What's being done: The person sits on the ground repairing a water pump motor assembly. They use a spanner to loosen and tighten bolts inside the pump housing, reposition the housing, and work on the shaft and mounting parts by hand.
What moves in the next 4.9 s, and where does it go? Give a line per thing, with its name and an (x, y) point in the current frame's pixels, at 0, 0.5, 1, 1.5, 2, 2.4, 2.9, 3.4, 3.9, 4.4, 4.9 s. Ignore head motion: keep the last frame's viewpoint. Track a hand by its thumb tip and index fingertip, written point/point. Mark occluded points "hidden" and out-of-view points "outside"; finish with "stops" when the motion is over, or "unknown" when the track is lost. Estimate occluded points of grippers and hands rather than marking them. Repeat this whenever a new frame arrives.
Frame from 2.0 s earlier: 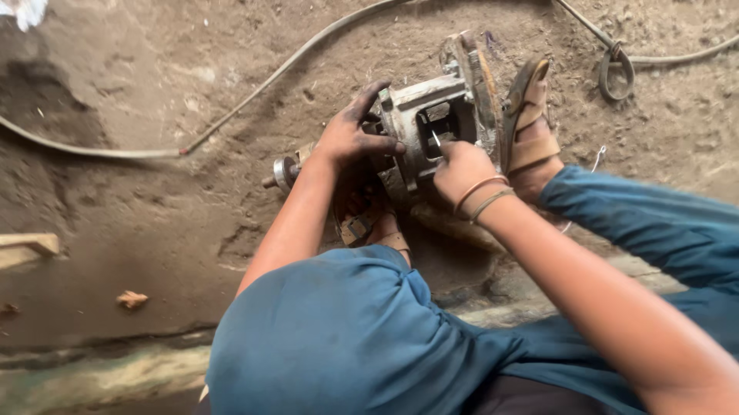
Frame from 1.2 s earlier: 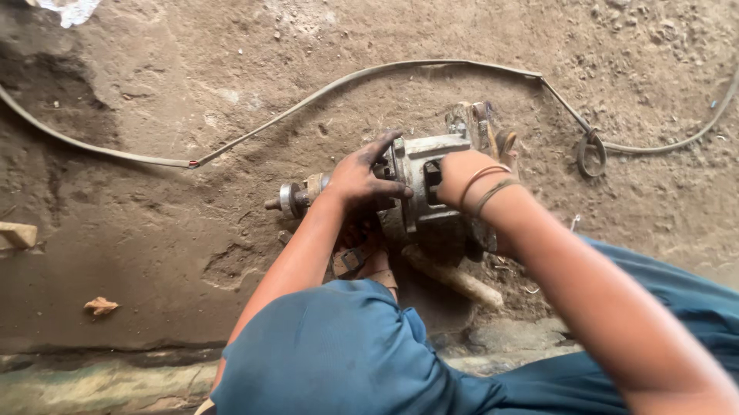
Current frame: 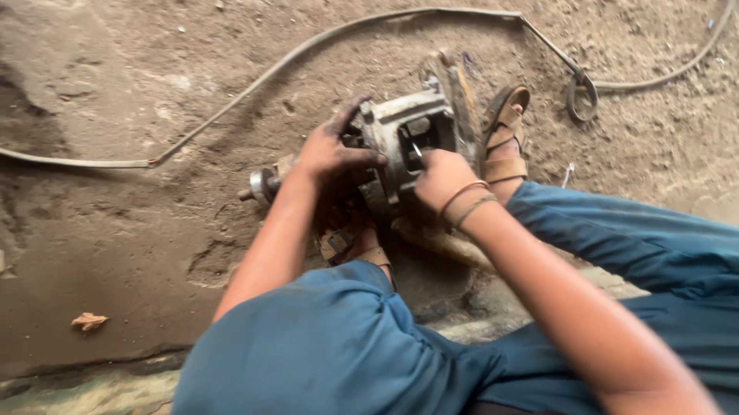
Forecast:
long steel ring spanner: (425, 161) (425, 158) (426, 155) (425, 169) (431, 164) (421, 166) (421, 152) (429, 151) (429, 140) (428, 129) (424, 156)
left hand: (381, 164)/(366, 91) (388, 163)/(370, 94) (386, 163)/(366, 91) (382, 163)/(363, 94) (381, 162)/(364, 90) (373, 160)/(359, 90) (379, 156)/(361, 86) (394, 157)/(368, 84) (399, 152)/(373, 82) (393, 156)/(369, 84) (382, 156)/(360, 84)
right hand: (425, 170)/(422, 165) (436, 134)/(446, 136) (437, 169)/(430, 157) (421, 174)/(420, 161) (430, 169)/(425, 148) (417, 168)/(417, 152) (425, 164)/(418, 152) (440, 160)/(434, 147) (435, 129)/(450, 133) (446, 136)/(462, 145) (429, 166)/(425, 158)

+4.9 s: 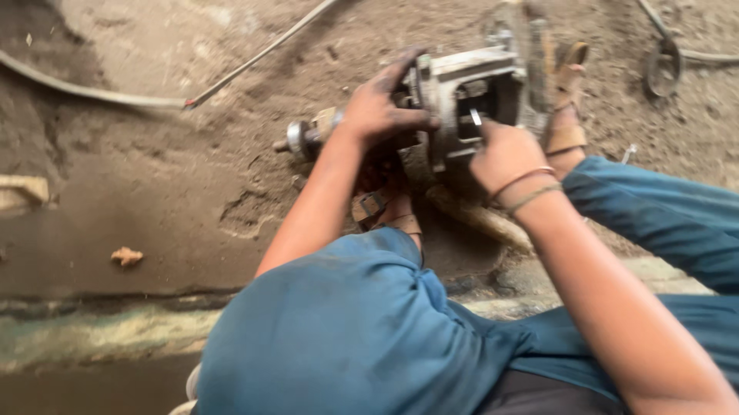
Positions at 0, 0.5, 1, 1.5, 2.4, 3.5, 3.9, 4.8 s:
water pump housing with rotor shaft: (430, 113) (422, 106) (441, 106) (458, 105) (441, 106) (442, 106) (420, 90) (412, 78)
long steel ring spanner: (482, 130) (466, 123) (488, 105) (508, 78) (524, 211) (461, 240) stops
left hand: (435, 126)/(419, 43) (421, 123)/(415, 42) (444, 116)/(421, 41) (459, 114)/(439, 39) (404, 157)/(371, 80) (461, 173)/(446, 94) (426, 151)/(401, 67) (429, 146)/(406, 53)
right hand: (484, 141)/(479, 133) (465, 126)/(462, 117) (499, 125)/(496, 123) (518, 86)/(526, 100) (583, 242)/(577, 218) (532, 151)/(565, 100) (508, 111)/(526, 58) (526, 167)/(528, 152)

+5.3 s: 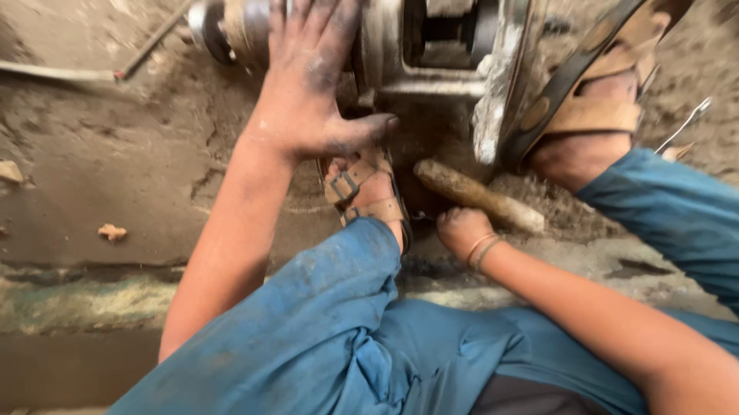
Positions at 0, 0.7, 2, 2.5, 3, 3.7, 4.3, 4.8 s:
water pump housing with rotor shaft: (375, 35) (393, 20) (404, 62) (399, 62) (396, 60) (401, 67) stops
long steel ring spanner: (445, 221) (458, 130) (502, 140) (472, 20) (488, 162) (480, 158) outside (476, 159)
left hand: (390, 126)/outside outside (420, 34)/outside (415, 39)/outside (414, 36)/outside (411, 43)/outside stops
right hand: (447, 231)/(450, 226) (458, 162)/(469, 113) (483, 120)/(485, 95) outside/(451, 23) (487, 149)/(485, 106) (468, 141)/(460, 103) (442, 8)/(457, 38) (467, 142)/(458, 111)

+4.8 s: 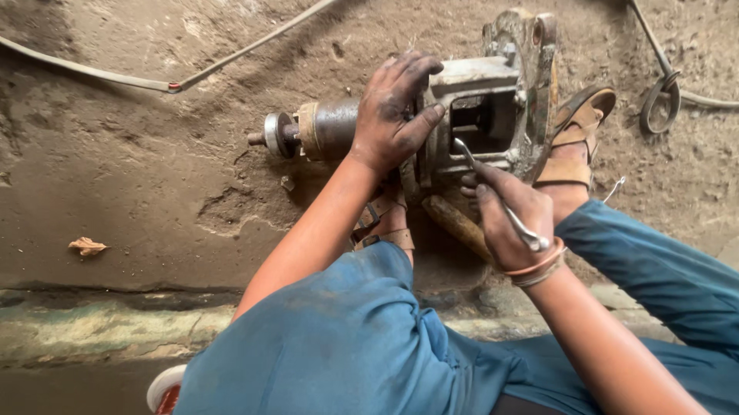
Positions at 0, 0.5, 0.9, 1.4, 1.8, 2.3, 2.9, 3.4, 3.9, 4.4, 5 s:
water pump housing with rotor shaft: (427, 123) (428, 123) (428, 123) (428, 120) (431, 119) (423, 120) (419, 118) (415, 120) (414, 118) (404, 114) (400, 111)
long steel ring spanner: (497, 196) (494, 197) (490, 203) (495, 201) (517, 180) (511, 118) (479, 187) (481, 185) (470, 199) (491, 269) (558, 280)
left hand: (440, 105)/(435, 64) (440, 105)/(438, 65) (445, 103)/(440, 60) (447, 109)/(441, 63) (449, 106)/(443, 59) (437, 111)/(426, 52) (355, 136)/(360, 101) (377, 177)/(370, 139) (377, 183)/(355, 133) (350, 42)/(344, 25) (398, 174)/(383, 157)
right hand: (483, 185)/(474, 162) (482, 200)/(469, 180) (480, 212)/(464, 170) (481, 196)/(478, 163) (492, 167)/(477, 153) (482, 125)/(476, 141) (481, 190)/(460, 178) (481, 197)/(460, 178) (477, 215)/(452, 192) (492, 287)/(474, 264) (532, 261)/(528, 225)

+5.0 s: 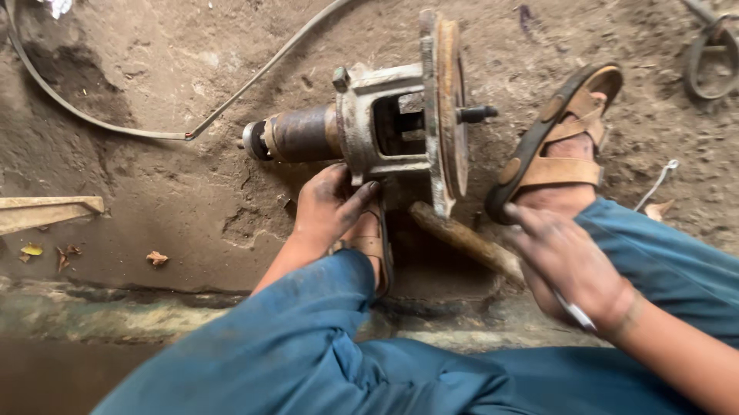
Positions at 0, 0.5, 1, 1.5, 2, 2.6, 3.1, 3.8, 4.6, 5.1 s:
water pump housing with rotor shaft: (364, 127) (362, 126) (362, 133) (354, 128) (351, 113) (367, 145) (369, 131) (365, 96) (384, 86) (384, 85)
long steel ring spanner: (552, 288) (489, 207) (496, 201) (490, 165) (486, 123) (489, 219) (450, 70) hidden hidden hidden
left hand: (371, 185)/(360, 170) (372, 185)/(369, 165) (386, 188)/(382, 178) (352, 140)/(350, 137) (344, 93)/(338, 99) (371, 172)/(371, 189) (355, 96)/(353, 123) (334, 19)/(325, 38) (284, 69)/(229, 25) (355, 161)/(367, 113)
right hand: (525, 266)/(511, 227) (424, 208)/(467, 161) (445, 195)/(474, 156) (434, 165)/(461, 153) (433, 119)/(461, 73) (440, 200)/(480, 167) (429, 90)/(460, 77) outside/(427, 13) outside outside

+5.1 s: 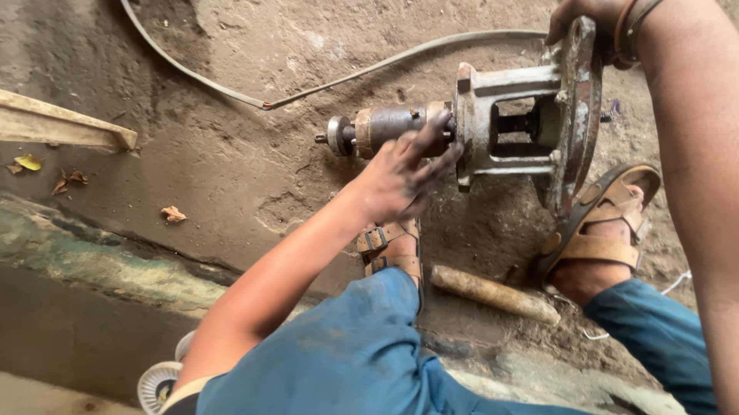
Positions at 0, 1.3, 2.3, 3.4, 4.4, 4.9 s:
water pump housing with rotor shaft: (476, 127) (482, 144) (482, 144) (485, 115) stops
long steel ring spanner: hidden (510, 239) (497, 210) (510, 208) hidden hidden
left hand: (421, 185)/(464, 149) (321, 224)/(319, 198) (369, 164)/(367, 137) (463, 137)/(478, 61) (477, 160)/(495, 71) (476, 164)/(492, 72)
right hand: (556, 29)/(575, 48) (488, 245)/(522, 282) (491, 204)/(496, 195) (504, 118)/(508, 104) (528, 120)/(531, 111) (531, 127)/(534, 118)

